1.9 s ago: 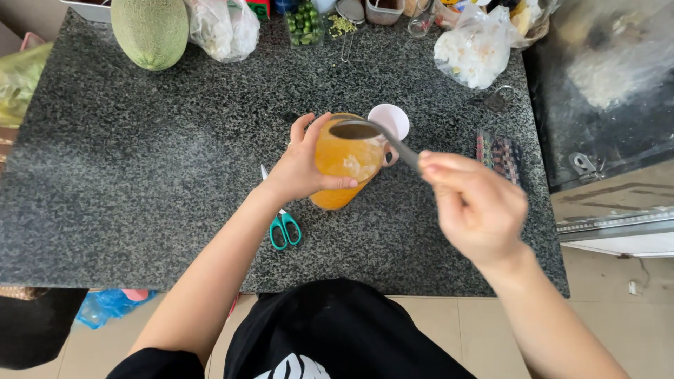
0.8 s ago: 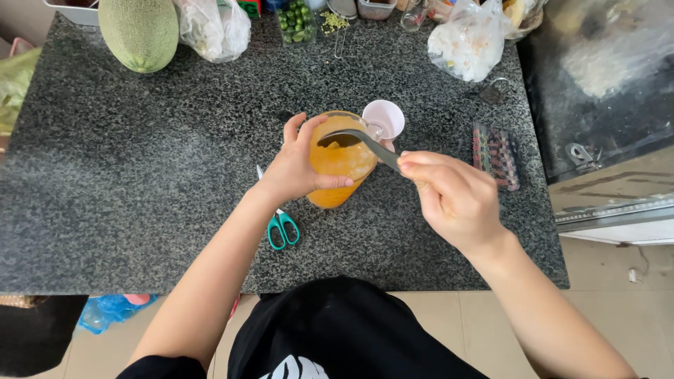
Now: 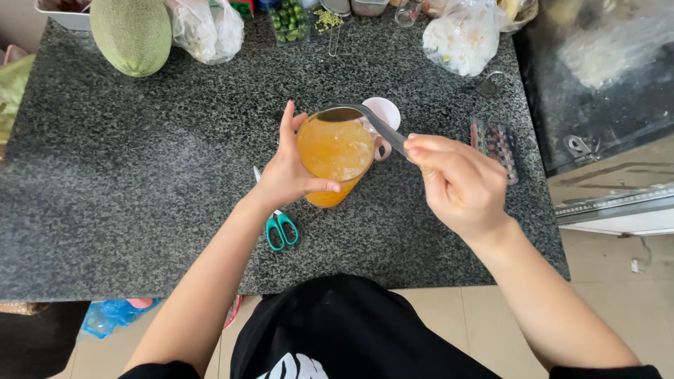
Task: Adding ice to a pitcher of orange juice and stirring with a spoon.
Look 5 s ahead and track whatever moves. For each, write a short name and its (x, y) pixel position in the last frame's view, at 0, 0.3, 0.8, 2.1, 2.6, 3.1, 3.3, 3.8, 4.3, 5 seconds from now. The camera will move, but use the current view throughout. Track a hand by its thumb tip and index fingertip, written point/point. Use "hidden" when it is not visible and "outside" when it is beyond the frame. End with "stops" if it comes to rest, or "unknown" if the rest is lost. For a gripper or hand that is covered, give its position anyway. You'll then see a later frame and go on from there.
clear pitcher of orange juice: (335, 155) (335, 155) (336, 155) (334, 153) (332, 155) (339, 152) (343, 151) (349, 156) (346, 155) (343, 153)
large metal spoon: (377, 122) (375, 123) (384, 121) (373, 128) (353, 140) (359, 139) (370, 135) (371, 147) (381, 133) (380, 131)
left hand: (343, 188)/(287, 102) (335, 185)/(292, 119) (341, 173)/(317, 118) (341, 189)/(290, 116) (342, 191)/(283, 125) (362, 188)/(286, 151) (364, 185)/(295, 164) (325, 134)/(311, 138) (320, 149)/(309, 147) (302, 143)/(297, 155)
right hand: (418, 147)/(411, 156) (410, 151)/(407, 159) (424, 147)/(419, 152) (408, 166)/(399, 172) (369, 185)/(368, 190) (381, 199)/(374, 205) (384, 188)/(382, 194) (386, 187)/(385, 193) (397, 177)/(394, 189) (411, 166)/(404, 171)

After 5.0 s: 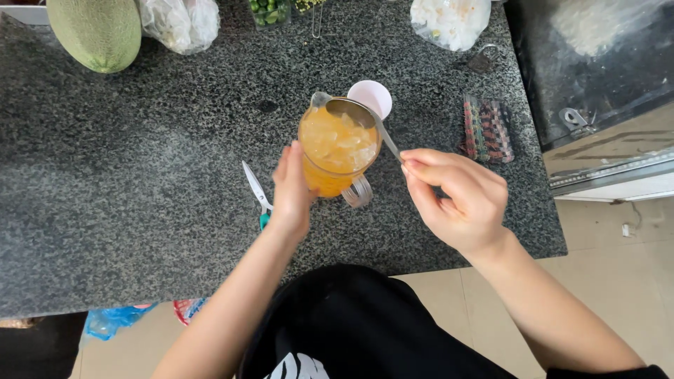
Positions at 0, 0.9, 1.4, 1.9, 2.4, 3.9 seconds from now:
large metal spoon: (378, 124) (367, 136) (375, 128) (355, 159) (369, 132) (351, 131)
left hand: (295, 139)/(290, 149) (314, 150)/(305, 121) (306, 151)/(304, 122) (314, 151)/(306, 121) (314, 150)/(305, 120) (317, 99)/(319, 113)
right hand: (414, 161)/(407, 166) (401, 153)/(395, 158) (430, 151)/(428, 154) (387, 165)/(382, 172) (433, 156)/(422, 172) (379, 144)/(375, 137)

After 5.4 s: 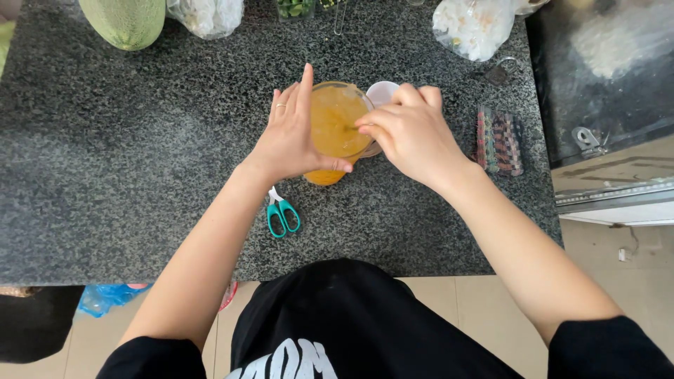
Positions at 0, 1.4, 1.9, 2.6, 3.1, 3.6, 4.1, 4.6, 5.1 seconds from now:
large metal spoon: (352, 126) (377, 101) (377, 94) (362, 112) (366, 109) (363, 114) (358, 102) (375, 91) (359, 118)
left hand: (351, 172)/(306, 70) (348, 165)/(298, 68) (349, 164)/(299, 69) (350, 158)/(296, 69) (352, 160)/(295, 65) (352, 158)/(294, 65) (351, 159)/(295, 68) stops
right hand: (363, 128)/(361, 125) (401, 88)/(404, 90) (397, 122)/(397, 117) (376, 114)/(371, 114) (373, 96)/(378, 106) (365, 97)/(371, 105) (368, 95)/(370, 100) (400, 98)/(401, 96) (385, 113)/(388, 117)

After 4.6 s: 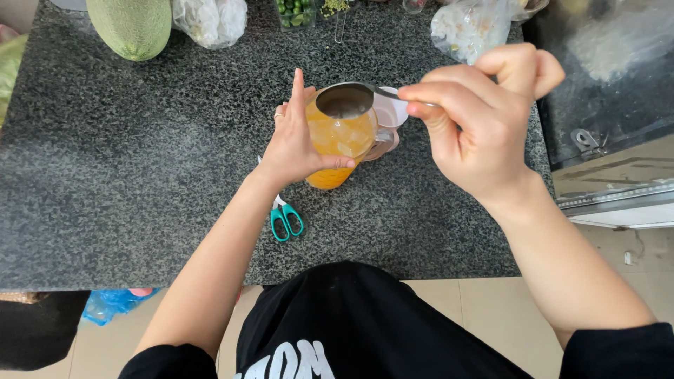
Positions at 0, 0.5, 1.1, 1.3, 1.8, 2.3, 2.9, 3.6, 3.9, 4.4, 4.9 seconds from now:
clear pitcher of orange juice: (339, 136) (339, 137) (339, 136) (339, 136) (339, 135) (339, 135) (343, 134) (336, 138) (333, 131) (320, 109) (318, 105)
large metal spoon: (374, 93) (359, 119) (364, 100) (366, 89) (381, 93) (417, 87) (423, 102) (371, 118) (376, 120) (360, 78) (346, 84)
left hand: (352, 165)/(296, 75) (350, 166)/(296, 75) (351, 163)/(295, 76) (351, 164)/(295, 76) (352, 162)/(295, 76) (349, 174)/(290, 73) (360, 165)/(322, 117) (344, 158)/(323, 155) (331, 150)/(309, 149) (309, 113)/(281, 121) (308, 112)/(282, 118)
right hand: (398, 98)/(400, 98) (384, 114)/(388, 118) (389, 114)/(392, 108) (393, 110)/(394, 104) (428, 112)/(423, 112) (519, 96)/(499, 91) (525, 124)/(505, 116) (424, 164)/(425, 155) (425, 165)/(424, 156) (409, 126)/(404, 124) (392, 120)/(375, 119)

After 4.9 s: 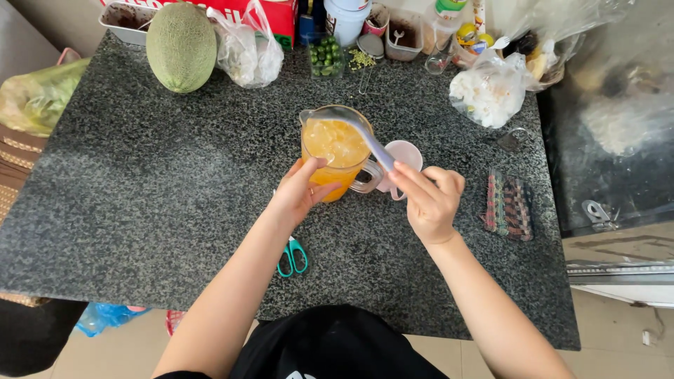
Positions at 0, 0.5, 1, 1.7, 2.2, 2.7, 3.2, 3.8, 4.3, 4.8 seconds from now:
clear pitcher of orange juice: (335, 151) (336, 152) (336, 151) (326, 105) (322, 78) (323, 66) stops
large metal spoon: (363, 135) (355, 146) (357, 154) (350, 96) (350, 96) (346, 48) (341, 42) (347, 40) (327, 99) (345, 204)
left hand: (326, 157)/(300, 158) (326, 155)/(300, 158) (324, 155)/(299, 158) (324, 105)/(298, 116) (321, 70)/(298, 88) (320, 57)/(297, 75) (319, 49)/(296, 69) (317, 50)/(296, 70) (336, 154)/(337, 159) (345, 227)/(354, 243)
right hand: (402, 176)/(387, 173) (395, 191)/(386, 186) (387, 214)/(393, 188) (401, 172)/(413, 154) (403, 142)/(411, 124) (372, 88)/(388, 65) (363, 74)/(373, 52) (361, 81)/(364, 75) (343, 143)/(328, 148) (370, 240)/(359, 226)

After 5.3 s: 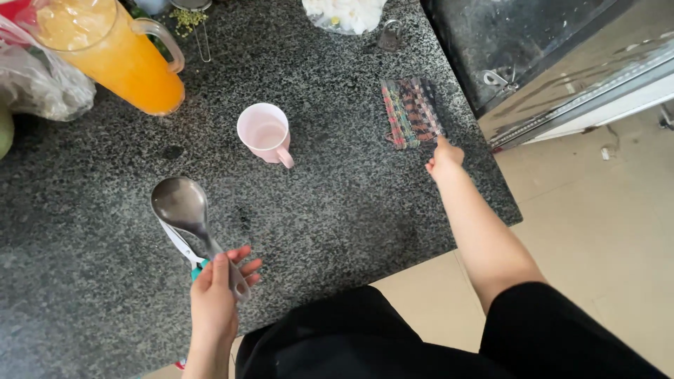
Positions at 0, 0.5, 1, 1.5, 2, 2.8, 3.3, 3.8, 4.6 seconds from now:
large metal spoon: (202, 234) (210, 235) (211, 241) (202, 249) (208, 240) (214, 235) stops
multicolored checkered cloth: (412, 112) (409, 111) (360, 142) (372, 177) (384, 168) (435, 181) (434, 188) (436, 186) (435, 216)
right hand: (442, 136)/(437, 148) (399, 116)/(399, 123) (356, 178)/(357, 168) (410, 164)/(414, 150) (363, 191)/(369, 179) (500, 201)/(498, 200) (433, 166)/(432, 164) (387, 165)/(392, 165) (402, 272)/(406, 268)

